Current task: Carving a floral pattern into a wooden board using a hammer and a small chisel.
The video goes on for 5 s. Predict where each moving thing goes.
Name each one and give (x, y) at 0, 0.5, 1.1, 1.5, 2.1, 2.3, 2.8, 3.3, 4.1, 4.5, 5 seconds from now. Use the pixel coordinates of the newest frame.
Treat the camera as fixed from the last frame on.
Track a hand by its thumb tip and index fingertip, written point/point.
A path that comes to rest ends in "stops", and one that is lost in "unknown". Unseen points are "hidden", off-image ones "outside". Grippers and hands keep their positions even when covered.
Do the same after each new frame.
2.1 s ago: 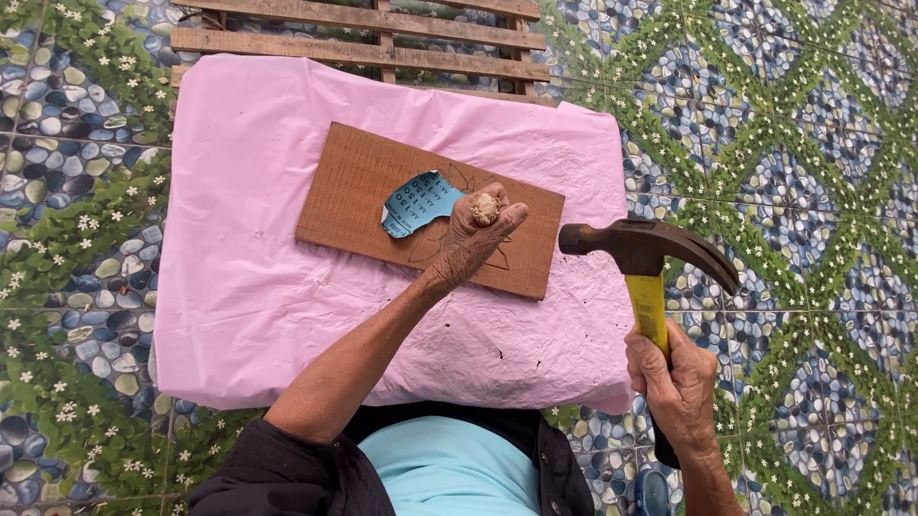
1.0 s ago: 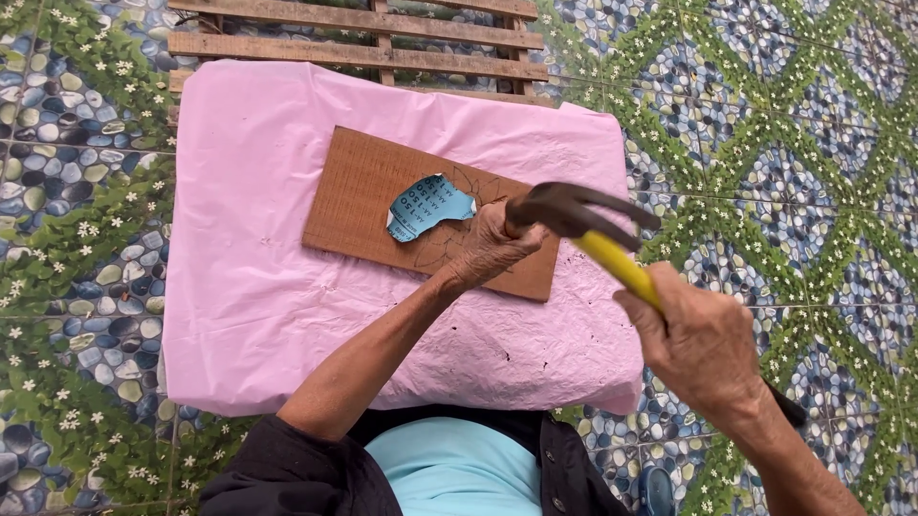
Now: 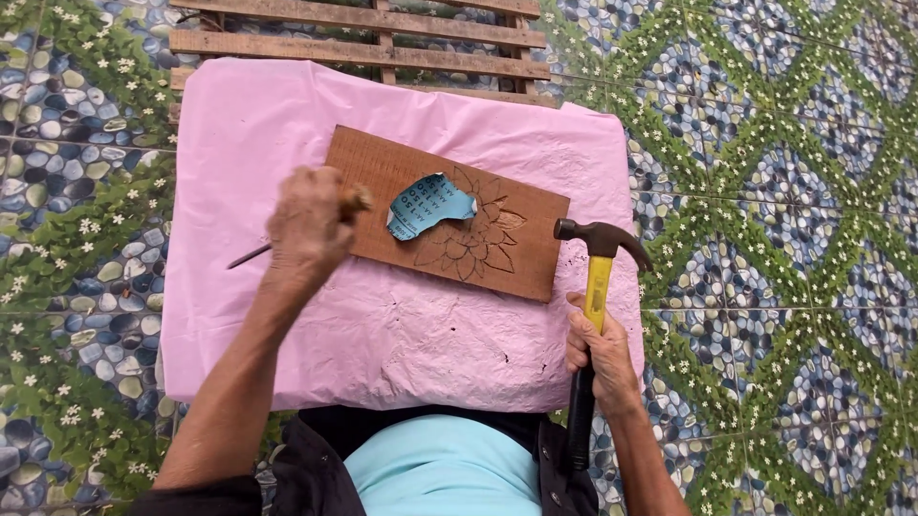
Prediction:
claw hammer with yellow and black handle: (594, 315) (570, 297) (574, 296) (563, 323) (563, 322) (561, 322) (562, 320) (671, 267) (653, 239) (675, 266) (648, 284)
small chisel with wooden handle: (307, 229) (287, 255) (316, 240) (453, 204) (466, 202) (466, 204) (481, 204) (484, 207) (494, 207) (468, 196) (482, 203)
left hand: (353, 220)/(344, 196) (324, 253)/(315, 225) (365, 210)/(364, 209) (490, 176)/(477, 198) (506, 184)/(484, 207) (506, 187)/(489, 208) (516, 193)/(492, 212) (517, 195)/(498, 212) (526, 194)/(505, 209) (509, 180)/(489, 195) (518, 190)/(497, 203)
right hand: (572, 313)/(572, 307) (550, 292)/(556, 292) (561, 297)/(557, 289) (559, 321)/(545, 322) (558, 321)/(545, 321) (557, 321)/(544, 322) (558, 320)/(547, 321) (645, 286)/(652, 264) (650, 274)/(651, 257) (659, 292)/(646, 288) (635, 302)/(621, 299)

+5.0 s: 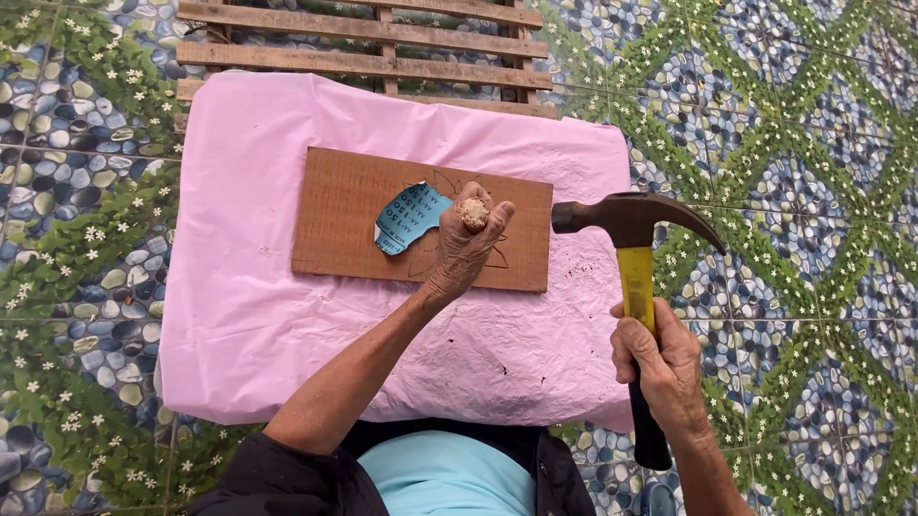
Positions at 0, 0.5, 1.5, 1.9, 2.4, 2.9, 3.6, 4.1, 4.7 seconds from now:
claw hammer with yellow and black handle: (640, 301) (639, 302) (802, 272) (661, 277) (571, 367) (534, 374) stops
small chisel with wooden handle: (473, 218) (487, 223) (501, 224) (473, 217) (423, 257) (394, 306) (439, 226) (451, 224) (457, 228)
left hand: (510, 205)/(489, 218) (525, 216)/(500, 227) (533, 231)/(507, 230) (514, 216)/(489, 226) (470, 251)/(461, 246) (420, 305)/(448, 268) (453, 214)/(457, 203) (478, 216)/(474, 216) (485, 224)/(480, 224)
right hand: (627, 319)/(613, 315) (629, 320)/(615, 315) (724, 290)/(720, 289) (647, 310)/(642, 320) (558, 382)/(557, 385) (520, 389)/(545, 392) (519, 380)/(541, 383) stops

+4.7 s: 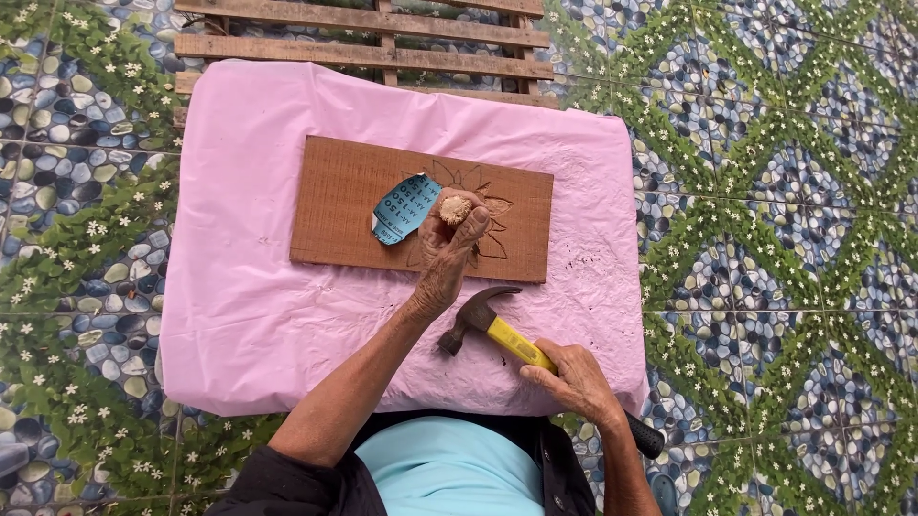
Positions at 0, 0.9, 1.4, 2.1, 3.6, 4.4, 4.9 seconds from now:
claw hammer with yellow and black handle: (535, 357) (535, 357) (537, 364) (626, 343) (620, 278) (686, 274) (593, 356)
small chisel with wooden handle: (458, 215) (458, 222) (470, 222) (476, 224) (494, 228) (494, 215) (393, 214)
left hand: (486, 211)/(480, 211) (488, 223)/(493, 221) (494, 225)/(483, 223) (497, 227)/(484, 220) (522, 229)/(500, 230) (517, 224)/(489, 229) (428, 208)/(414, 200)
right hand: (522, 368)/(543, 372) (523, 372)/(534, 363) (522, 377)/(538, 378) (607, 361)/(613, 353) (616, 289)/(626, 265) (669, 302)/(670, 304) (581, 363)/(581, 368)

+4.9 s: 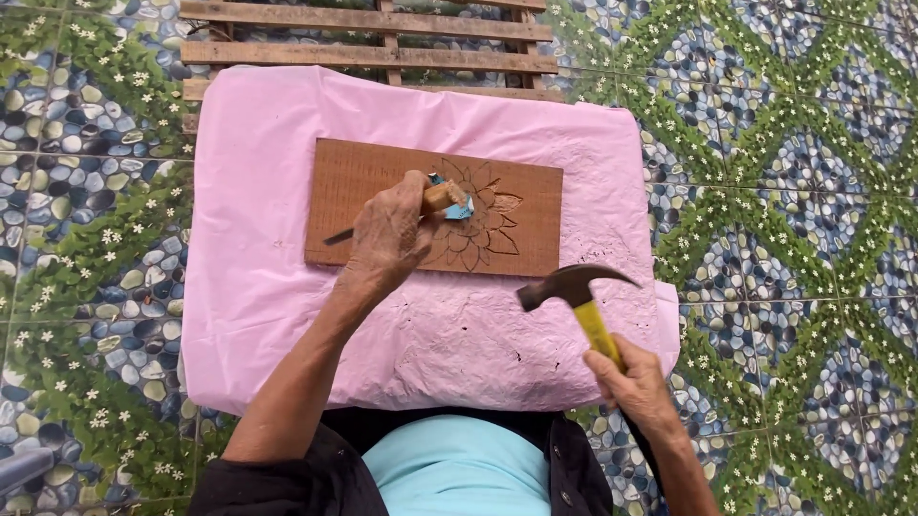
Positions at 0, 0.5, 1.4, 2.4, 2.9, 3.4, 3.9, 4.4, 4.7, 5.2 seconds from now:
claw hammer with yellow and black handle: (605, 351) (552, 360) (545, 359) (545, 360) (547, 358) (546, 357) (546, 358) (546, 358) (547, 359) (673, 339)
small chisel with wooden handle: (402, 215) (355, 225) (504, 201) (439, 201) (419, 221) (450, 211) (448, 234) (457, 241) (480, 248) (502, 245)
left hand: (436, 208)/(423, 200) (399, 218)/(375, 205) (532, 207)/(520, 211) (424, 174)/(435, 172) (370, 180)/(392, 195) (459, 186)/(446, 200) (481, 212)/(466, 239) (494, 221)/(476, 248) (514, 231)/(497, 252) (532, 231)/(519, 243)
right hand: (593, 358)/(593, 363) (534, 365)/(559, 377) (527, 364)/(550, 371) (528, 364)/(550, 370) (529, 363)/(552, 371) (529, 363)/(546, 369) (528, 364)/(547, 370) (528, 364)/(551, 372) (531, 366)/(547, 373) (641, 339)/(654, 308)

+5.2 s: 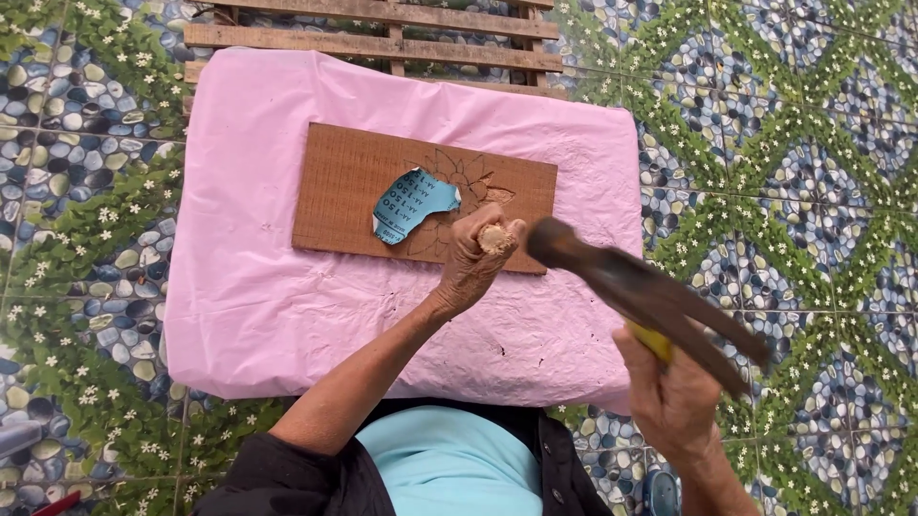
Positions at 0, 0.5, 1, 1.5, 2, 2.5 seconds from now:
claw hammer with yellow and black handle: (654, 338) (697, 284) (768, 261) (732, 223) (735, 214) (638, 323)
small chisel with wooden handle: (491, 238) (505, 232) (508, 217) (509, 208) (512, 209) (472, 205)
left hand: (521, 225)/(507, 237) (522, 225)/(508, 227) (533, 203)/(511, 229) (536, 201)/(511, 219) (539, 204)/(516, 216) (503, 191)/(489, 216)
right hand: (622, 337)/(636, 307) (654, 293)/(649, 266) (704, 266)/(706, 271) (687, 231)/(682, 232) (683, 224)/(686, 209) (621, 318)/(633, 312)

